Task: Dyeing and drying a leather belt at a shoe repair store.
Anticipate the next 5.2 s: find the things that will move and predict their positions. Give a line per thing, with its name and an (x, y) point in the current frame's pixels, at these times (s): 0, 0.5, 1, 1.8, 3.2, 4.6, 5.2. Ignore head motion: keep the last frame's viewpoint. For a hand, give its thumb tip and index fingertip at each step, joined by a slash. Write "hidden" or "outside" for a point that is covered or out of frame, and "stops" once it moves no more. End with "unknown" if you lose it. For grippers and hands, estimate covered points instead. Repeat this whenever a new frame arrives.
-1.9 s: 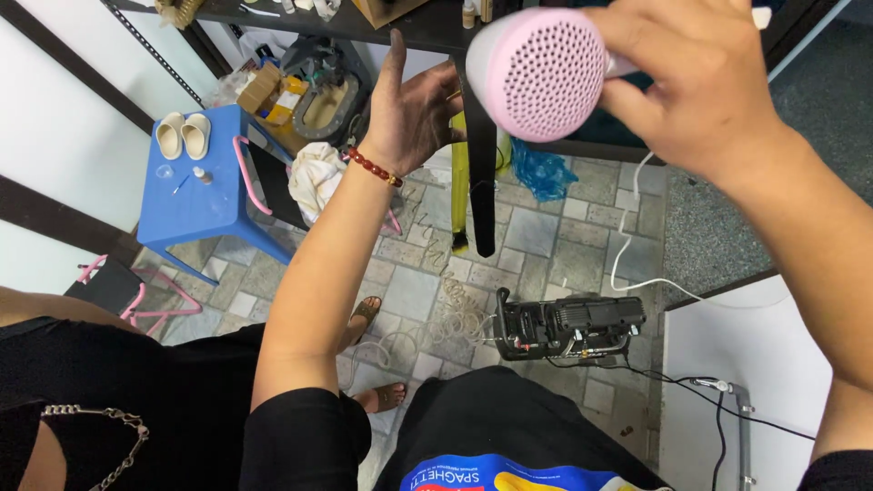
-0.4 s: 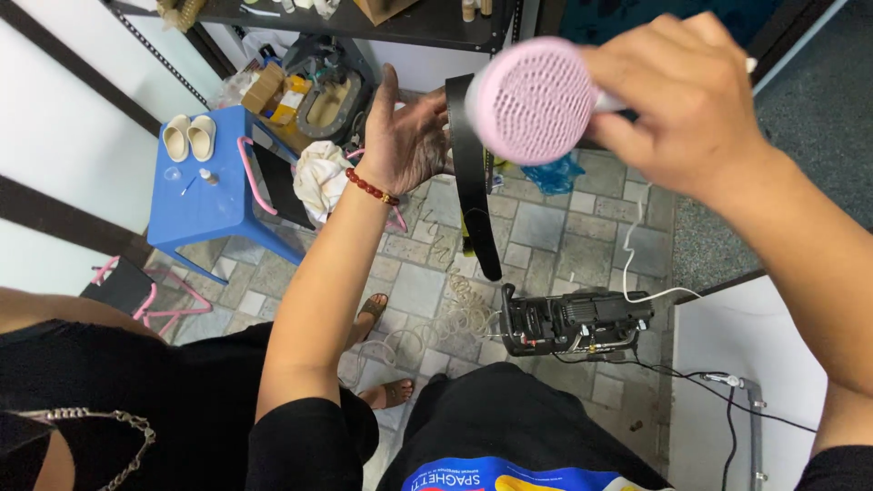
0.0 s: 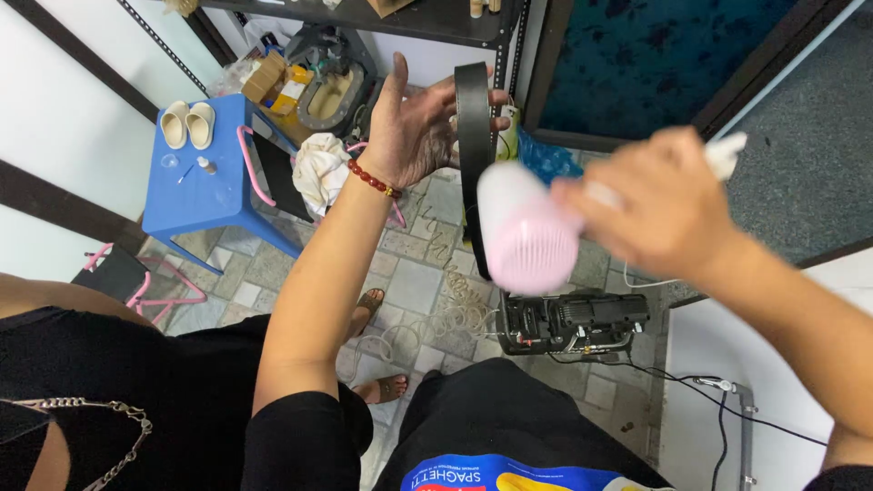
pink and white hair dryer: (532, 229) (539, 280) (572, 244) (552, 273) (520, 112) (562, 162) (547, 250)
black leather belt: (473, 136) (474, 156) (477, 155) (467, 180) (457, 41) (480, 80) (476, 81)
left hand: (387, 55)/(489, 71) (432, 76)/(483, 105) (432, 128)/(473, 112) (414, 138)/(468, 133) (348, 2)/(476, 27) outside/(463, 3) outside
right hand: (571, 209)/(558, 189) (582, 258)/(564, 252) (601, 235)/(615, 215) (576, 272)/(590, 247) (576, 102)/(568, 58) (584, 172)/(613, 141) (598, 227)/(587, 218)

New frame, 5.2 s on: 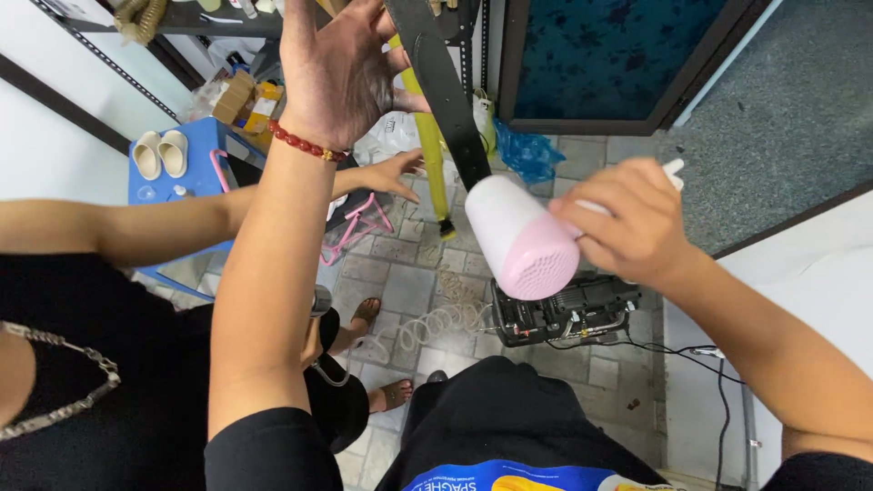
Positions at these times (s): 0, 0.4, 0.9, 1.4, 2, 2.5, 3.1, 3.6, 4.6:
pink and white hair dryer: (525, 237) (535, 241) (564, 254) (622, 316) (600, 341) (625, 352) (588, 325) (619, 351) (642, 386)
black leather belt: (436, 75) (436, 79) (421, 130) (387, 144) (400, 180) (410, 189) (415, 187) (409, 195) (389, 191)
left hand: outside outside (355, 109)/(394, 86) (463, 224)/(477, 208) (439, 232)/(472, 210) (438, 242)/(487, 214) (481, 236)/(532, 203) (458, 237)/(505, 197) (429, 222)/(469, 189)
right hand: (574, 210)/(561, 201) (567, 213)/(574, 202) (567, 245)/(589, 225) (643, 320)/(672, 298) (614, 362)/(637, 340) (628, 370)/(647, 354) (611, 327)/(637, 308) (639, 375)/(663, 352) (668, 395)/(690, 374)

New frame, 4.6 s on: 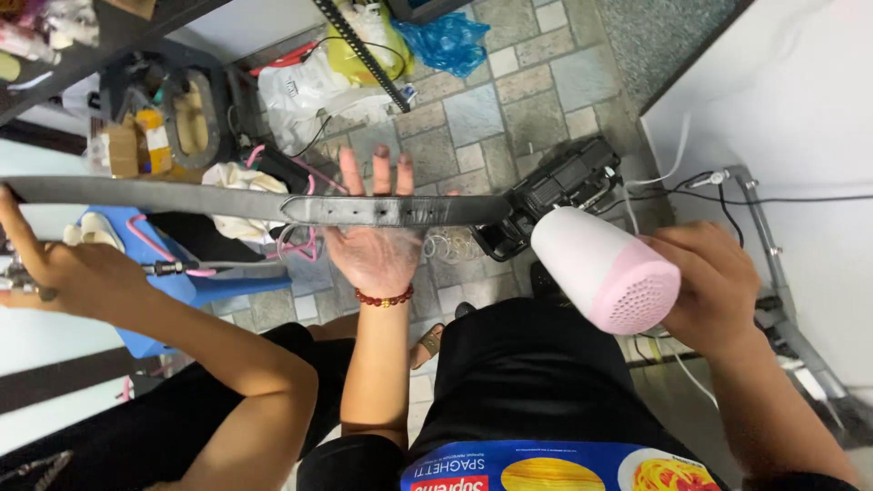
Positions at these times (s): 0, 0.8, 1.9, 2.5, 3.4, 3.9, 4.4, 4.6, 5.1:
pink and white hair dryer: (606, 270) (339, 221) (316, 180) (326, 178) (487, 176) (456, 155) (361, 181) (330, 180) (400, 210)
black leather belt: (252, 205) (176, 183) (213, 171) (226, 162) (282, 180) (303, 187) (301, 190) (299, 186) (301, 194)
left hand: (317, 213)/(342, 151) (343, 194)/(376, 142) (364, 200)/(387, 166) (354, 192)/(370, 163) (365, 209)/(379, 180) (389, 220)/(414, 191) (396, 241)/(400, 215) (395, 246)/(403, 220) (386, 249)/(385, 226)
right hand: (634, 266)/(646, 238) (392, 172)/(329, 148) (363, 145)/(292, 126) (372, 135)/(300, 115) (503, 147)/(466, 143) (490, 125)/(438, 123) (385, 142)/(341, 148) (347, 143)/(301, 144) (420, 176)/(377, 195)

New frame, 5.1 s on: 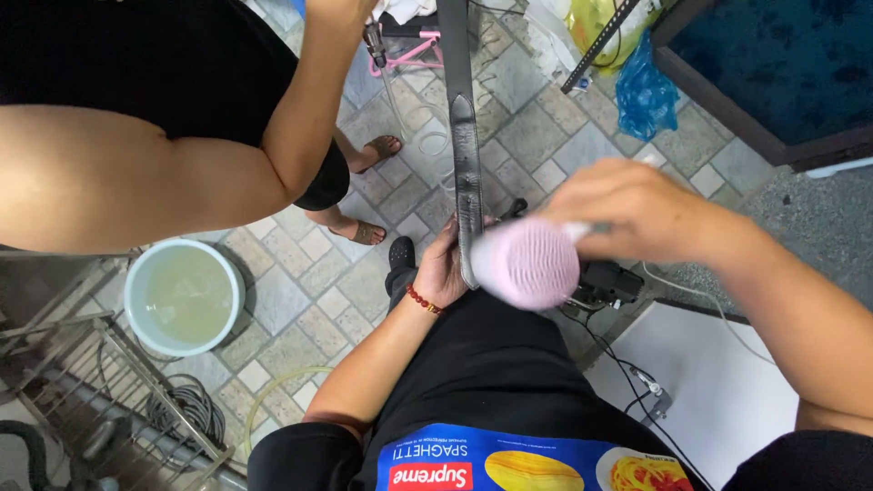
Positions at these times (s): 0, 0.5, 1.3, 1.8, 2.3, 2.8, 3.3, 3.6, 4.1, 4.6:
pink and white hair dryer: (529, 261) (531, 278) (476, 112) (490, 111) (494, 135) (481, 95) (500, 208) (518, 290) (519, 267) (506, 126)
black leather belt: (461, 106) (450, 101) (453, 46) (453, 37) (461, 49) (453, 28) (455, 79) (456, 89) (460, 89) (453, 78)
left hand: (453, 222)/(473, 206) (452, 226)/(471, 213) (463, 230)/(474, 198) (465, 228)/(478, 199) (464, 224)/(474, 197) (461, 223)/(470, 192) (460, 220)/(472, 188) (460, 216)/(469, 184) (459, 220)/(467, 189) (464, 226)/(476, 195)
right hand: (572, 261)/(535, 233) (567, 274)/(533, 254) (525, 129)/(504, 86) (528, 138)/(519, 103) (540, 151)/(520, 115) (525, 111)/(513, 69) (543, 189)/(521, 156) (552, 246)/(528, 223) (558, 233)/(532, 208) (549, 134)/(537, 90)

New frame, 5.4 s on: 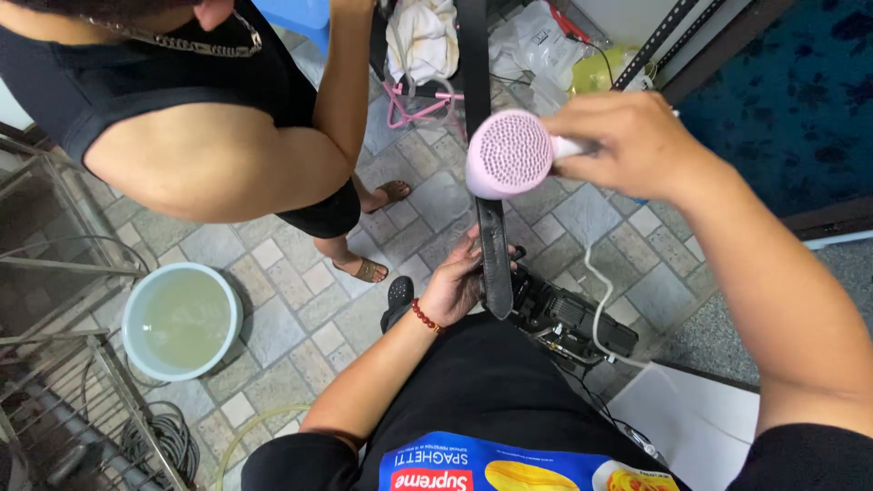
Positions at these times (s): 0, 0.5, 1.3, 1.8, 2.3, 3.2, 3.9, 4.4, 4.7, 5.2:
pink and white hair dryer: (513, 154) (540, 64) (551, 300) (558, 282) (570, 133) (538, 226) (578, 348) (565, 192) (607, 114) (751, 282)
black leather belt: (477, 98) (479, 132) (479, 133) (485, 141) (489, 143) (491, 140) (491, 146) (501, 150) (514, 140) (544, 132)
left hand: (480, 251)/(492, 217) (479, 250)/(491, 218) (478, 247)/(491, 219) (481, 250)/(494, 219) (482, 253)/(496, 222) (484, 251)/(495, 219) (480, 247)/(495, 219) (492, 262)/(505, 242) (504, 259)/(520, 242) (535, 250)/(558, 248)
right hand: (554, 156)/(541, 126) (583, 102)/(580, 54) (592, 301)/(576, 280) (594, 278)/(582, 253) (605, 159)/(608, 128) (576, 221)/(565, 191) (617, 357)/(598, 327) (616, 203)/(600, 175) (649, 149)/(654, 115) (705, 311)/(755, 295)

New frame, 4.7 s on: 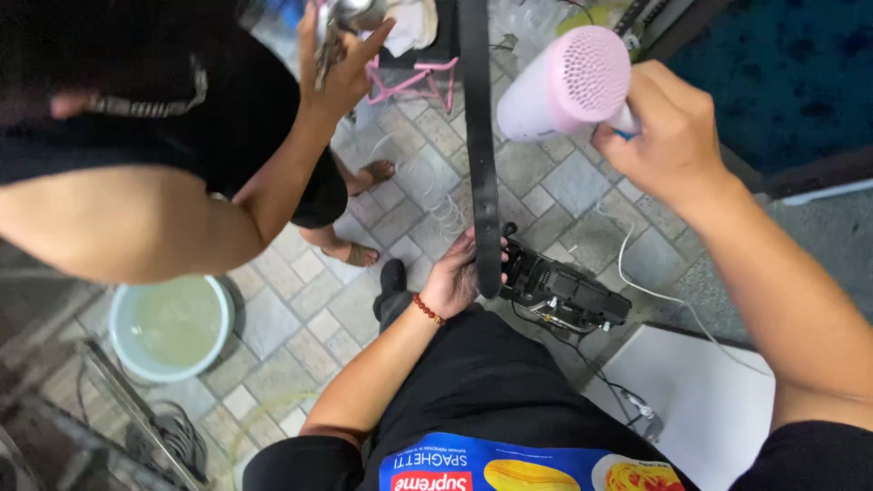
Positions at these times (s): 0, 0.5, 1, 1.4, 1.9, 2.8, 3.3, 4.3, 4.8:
pink and white hair dryer: (566, 89) (733, 249) (678, 383) (687, 420) (678, 415) (696, 425) stops
black leather belt: (477, 120) (507, 110) (561, 143) (497, 130) (528, 130) (470, 119) (512, 120) (733, 36) (711, 8)
left hand: (474, 244)/(491, 225) (505, 233)/(529, 229) (549, 210)/(561, 204) (481, 172)/(494, 170) (517, 165)/(522, 154) (463, 136)/(471, 137) (497, 156)/(511, 151) (699, 245)/(718, 232) (660, 95)/(679, 87)
right hand: (603, 125)/(603, 89) (678, 284)/(726, 265) (656, 395)/(663, 396) (664, 423)/(686, 434) (655, 429)/(681, 434) (656, 425)/(695, 448) (630, 428)/(657, 443) (708, 281)/(758, 268) (726, 290)/(773, 277)

